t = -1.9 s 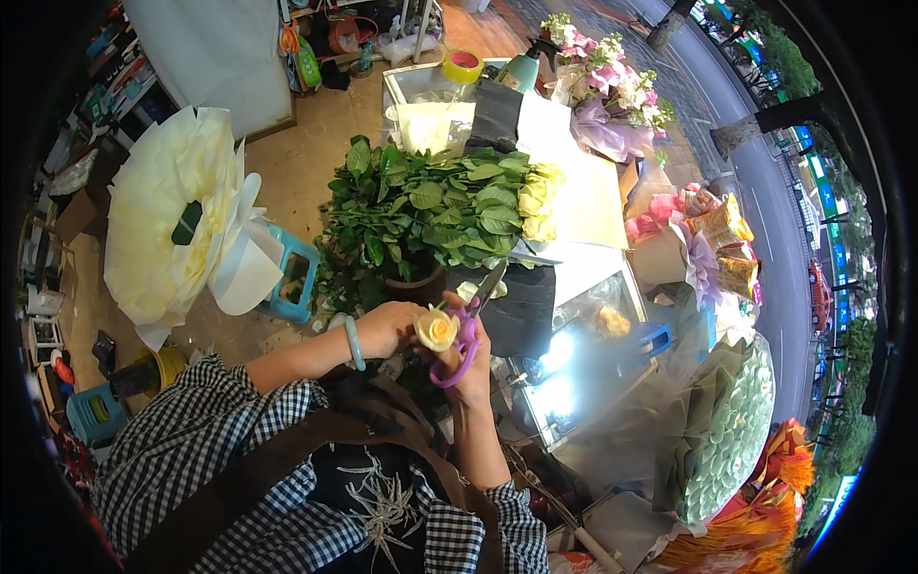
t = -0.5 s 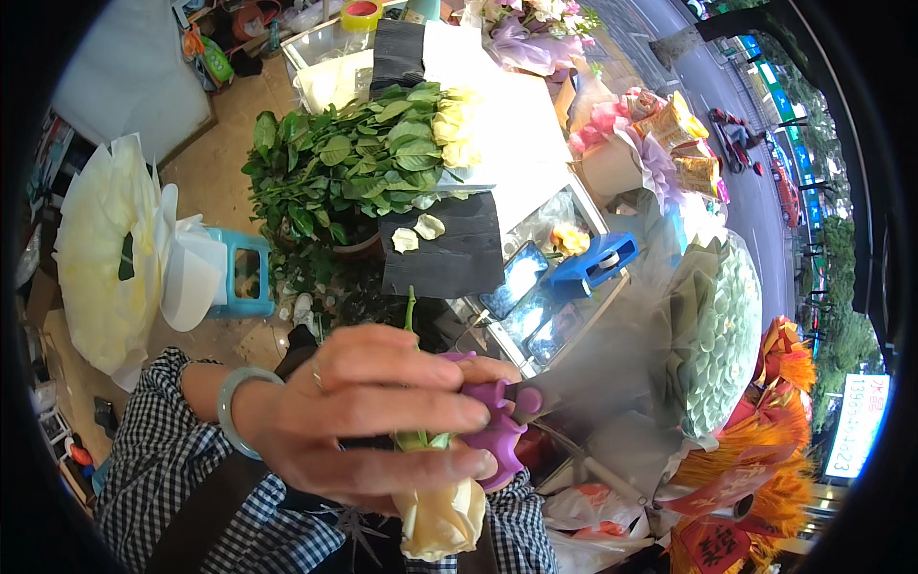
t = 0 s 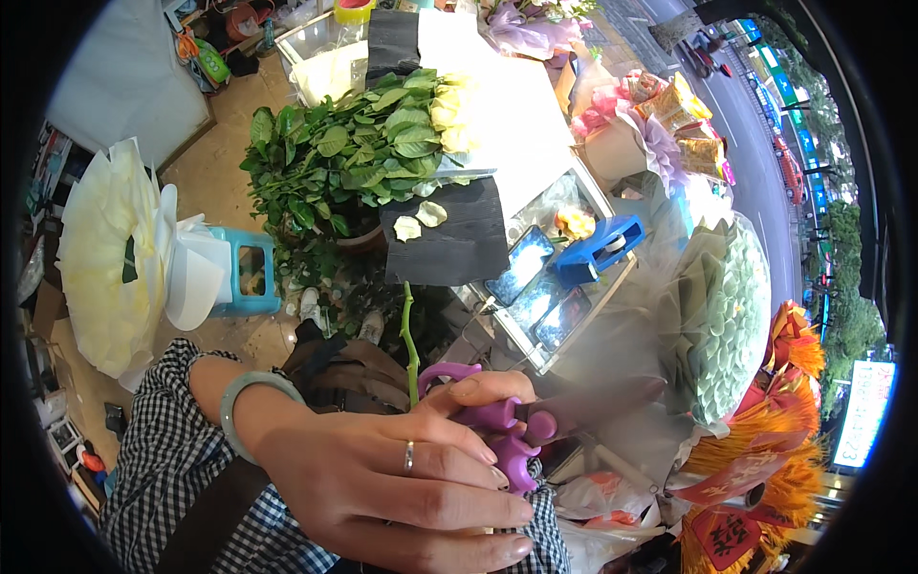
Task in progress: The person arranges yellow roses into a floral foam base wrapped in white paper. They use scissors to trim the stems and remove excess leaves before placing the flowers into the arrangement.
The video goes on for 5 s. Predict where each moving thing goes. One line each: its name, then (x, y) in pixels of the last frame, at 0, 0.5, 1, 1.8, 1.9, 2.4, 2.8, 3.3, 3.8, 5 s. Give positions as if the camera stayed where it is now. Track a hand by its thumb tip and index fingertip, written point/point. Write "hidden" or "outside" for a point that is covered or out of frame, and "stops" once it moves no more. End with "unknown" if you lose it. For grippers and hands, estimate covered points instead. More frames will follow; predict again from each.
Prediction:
purple-handled scissors: (514, 428) (517, 418) (511, 436) (482, 325) (476, 305) (446, 288) (484, 292) stops
yellow rose: (412, 359) (454, 526) (418, 367) (410, 386) (431, 311) (417, 260) (413, 256) (423, 277) (425, 279) (427, 265)
left hand: (469, 547)/(507, 543) (476, 543)/(511, 538) (501, 545)/(508, 535) (451, 424)/(469, 370) (446, 362)/(451, 280) (413, 303)/(422, 284) (406, 293)/(412, 278) (409, 308)/(419, 292) (415, 304)/(424, 292) (398, 289)/(405, 270)
right hand: (441, 476)/(426, 389) (437, 478)/(434, 389) (440, 489)/(424, 398) (428, 376)/(443, 293) (429, 333)/(449, 267) (407, 306)/(420, 273) (445, 290)/(472, 256) (432, 297)/(469, 252) (439, 299)/(471, 255) (434, 294)/(478, 254)

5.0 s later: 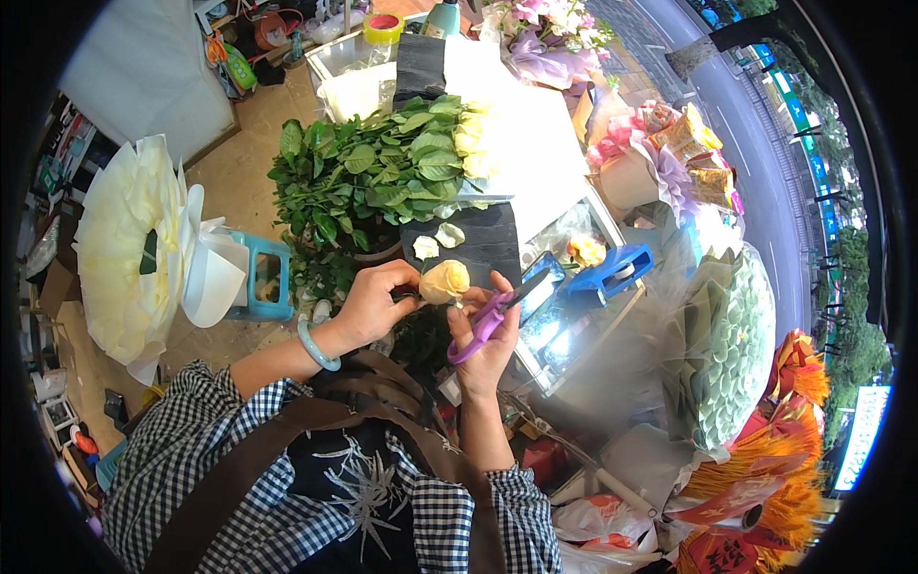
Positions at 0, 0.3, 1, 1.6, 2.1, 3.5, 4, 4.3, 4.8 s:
purple-handled scissors: (495, 309) (484, 314) (493, 322) (494, 328) (487, 326) (477, 299) (457, 303) (454, 299) (475, 309)
yellow rose: (445, 283) (445, 292) (443, 291) (437, 288) (431, 288) (424, 298) (421, 296) (412, 284) (414, 326)
left hand: (416, 304)/(423, 286) (415, 303)/(417, 287) (409, 297)/(414, 282) (404, 297)/(407, 283) (399, 299)/(402, 283) (412, 317)/(427, 297) (407, 314)/(423, 293) (404, 312)/(417, 296) (411, 333)/(428, 320)
right hand: (450, 310)/(493, 275) (443, 320)/(477, 282) (450, 326)/(488, 282) (455, 324)/(497, 287) (449, 322)/(488, 288) (441, 306)/(468, 274) (429, 314)/(457, 276) (424, 313)/(453, 278) (441, 321)/(461, 278)

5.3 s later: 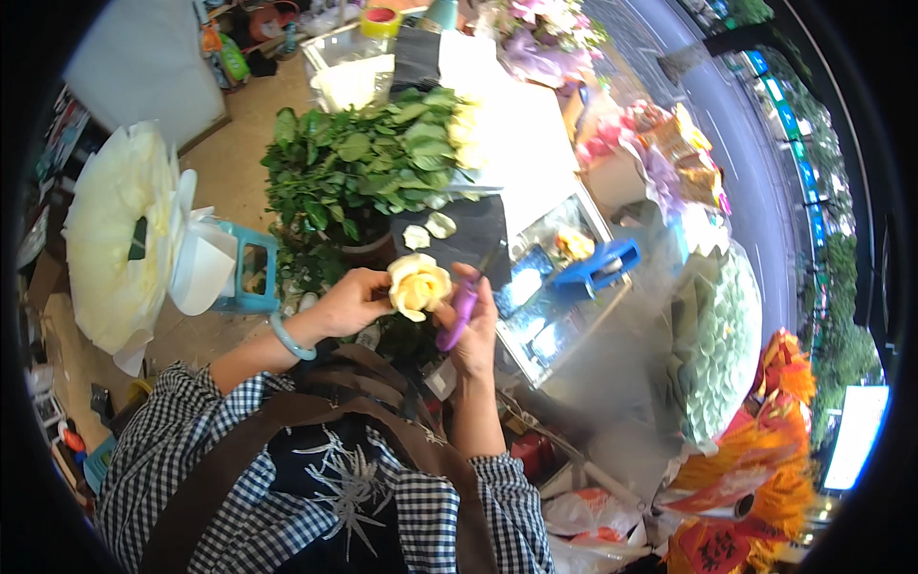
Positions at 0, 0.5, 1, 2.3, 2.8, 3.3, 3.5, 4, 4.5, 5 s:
purple-handled scissors: (468, 296) (465, 291) (478, 295) (520, 323) (512, 319) (420, 334) (430, 289) (385, 308) (392, 325) (372, 311)
yellow rose: (417, 286) (410, 275) (423, 274) (460, 508) (449, 497) (427, 266) (307, 180) (226, 180) (250, 220) (36, 231)
left hand: (401, 307)/(413, 292) (400, 306)/(412, 294) (399, 293)/(409, 281) (467, 447)/(500, 438) (463, 405)/(500, 390) (413, 308)/(412, 300) (374, 258)/(373, 256) (327, 230)/(331, 231) (335, 256)/(334, 253) (106, 224)/(106, 224)
right hand: (432, 306)/(454, 268) (427, 296)/(461, 257) (440, 291)/(469, 262) (473, 326)/(500, 293) (471, 329)/(494, 290) (406, 299)/(408, 285) (407, 291)/(420, 271) (380, 301)/(363, 297) (384, 315)/(374, 325) (359, 311)/(359, 315)

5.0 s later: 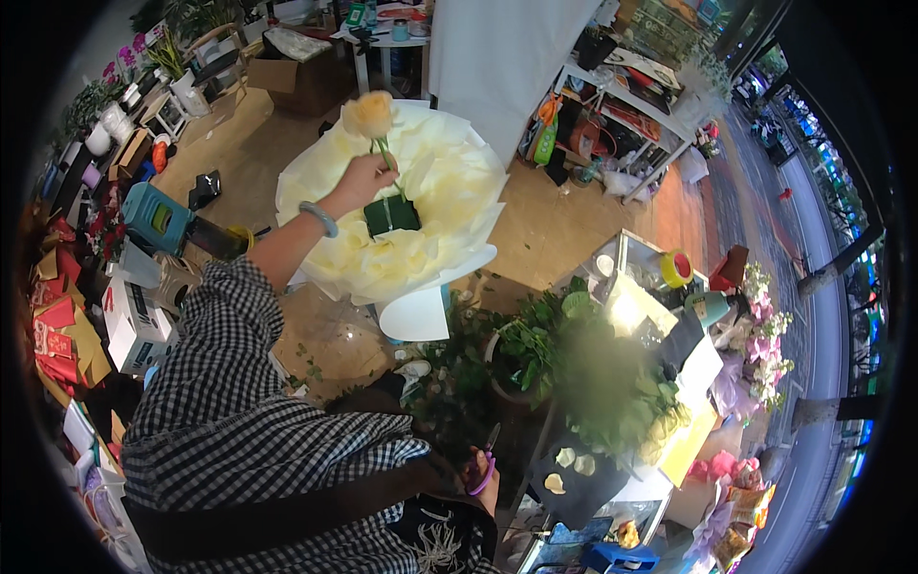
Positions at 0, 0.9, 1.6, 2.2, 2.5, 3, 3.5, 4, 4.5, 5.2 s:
purple-handled scissors: (486, 459) (474, 443) (476, 446) (483, 452) (480, 453) (481, 467) (583, 506) (658, 484) (649, 484) (643, 486)
yellow rose: (369, 118) (374, 157) (380, 165) (377, 164) (394, 165) stops
left hand: (395, 176)/(393, 174) (387, 206)/(384, 205) (393, 216)/(388, 214) (390, 218)/(381, 217) (385, 194)/(387, 195) (626, 442)/(631, 437) (638, 437)/(652, 426) (631, 429)/(646, 418) (628, 429)/(643, 418) (625, 436)/(635, 424)
right hand: (481, 453)/(473, 450) (466, 436)/(463, 435) (467, 440)/(464, 440) (473, 442)/(471, 443) (473, 442)/(472, 440) (475, 457)/(472, 456) (581, 489)/(602, 487) (652, 453)/(688, 462) (644, 452)/(679, 459) (636, 449)/(676, 459)

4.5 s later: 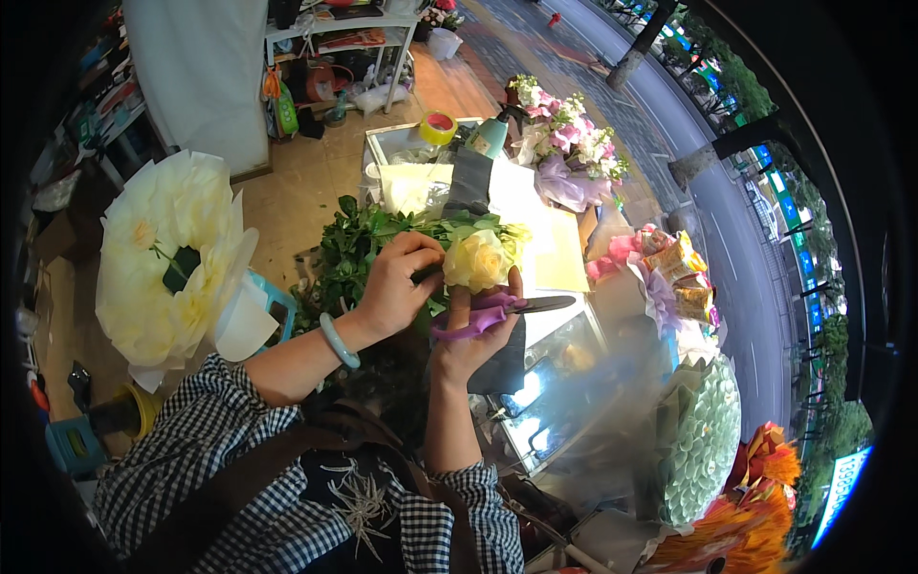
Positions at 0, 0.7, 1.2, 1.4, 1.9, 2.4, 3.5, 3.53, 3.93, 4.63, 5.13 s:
purple-handled scissors: (498, 309) (494, 314) (518, 311) (516, 308) (483, 333) (481, 330) (514, 417) (511, 415) (488, 397) (446, 362) (382, 351)
yellow rose: (478, 261) (476, 259) (460, 272) (467, 282) (449, 249) (459, 269) (429, 415) (430, 416) (446, 399) (424, 428) (412, 315)
left hand: (440, 278)/(442, 260) (439, 287)/(435, 270) (428, 291)/(439, 273) (433, 302)/(447, 287) (425, 281)/(430, 261) (423, 297)/(430, 275) (418, 393)/(422, 376) (418, 393)/(422, 374) (424, 399)/(432, 368) (409, 412)/(421, 386) (396, 322)/(398, 291)
right hand: (459, 286)/(512, 268) (448, 289)/(508, 270) (478, 304)/(517, 271) (467, 305)/(510, 264) (428, 329)/(469, 291) (438, 304)/(477, 289) (437, 378)/(436, 353) (441, 376)/(436, 350) (414, 363)/(460, 320) (405, 383)/(446, 327) (380, 327)/(396, 296)

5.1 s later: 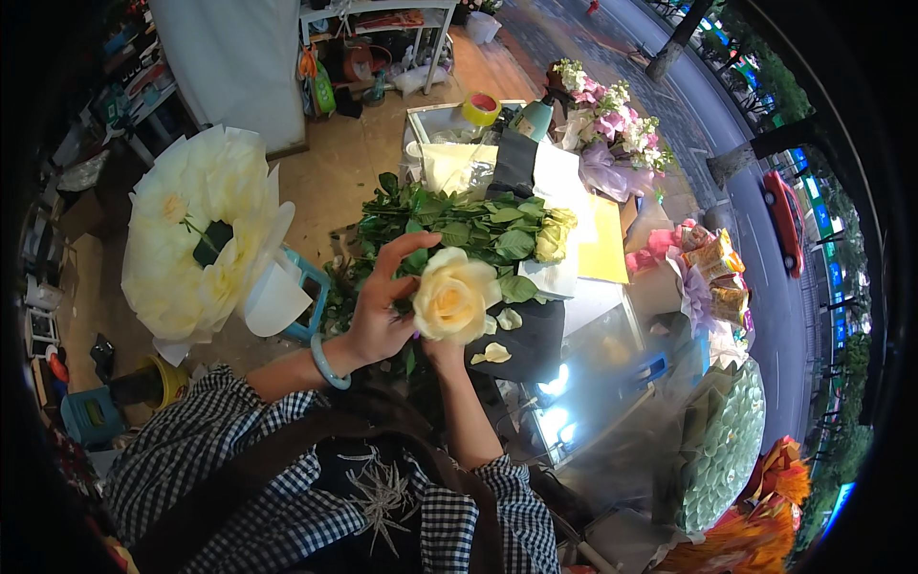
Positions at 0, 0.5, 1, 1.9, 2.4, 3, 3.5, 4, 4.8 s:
purple-handled scissors: (419, 333) (447, 305) (415, 361) (424, 343) (430, 364) stops
yellow rose: (453, 297) (388, 232) (301, 201) (301, 212) (188, 221) (152, 226) (161, 213) (152, 217) (173, 221)
left hand: (438, 303)/(442, 271) (423, 295)/(425, 285) (388, 253)/(392, 251) (393, 270)/(398, 267) (294, 246)/(298, 248) (196, 236)/(194, 236) (197, 232)/(193, 232) (193, 234)/(191, 238) (206, 243)/(202, 245)
right hand: (418, 308)/(436, 276) (431, 312)/(449, 287) (395, 362)/(404, 339) (421, 335)/(406, 326) (414, 363)/(411, 360) (406, 362)/(409, 360) (408, 367)/(412, 364) stops

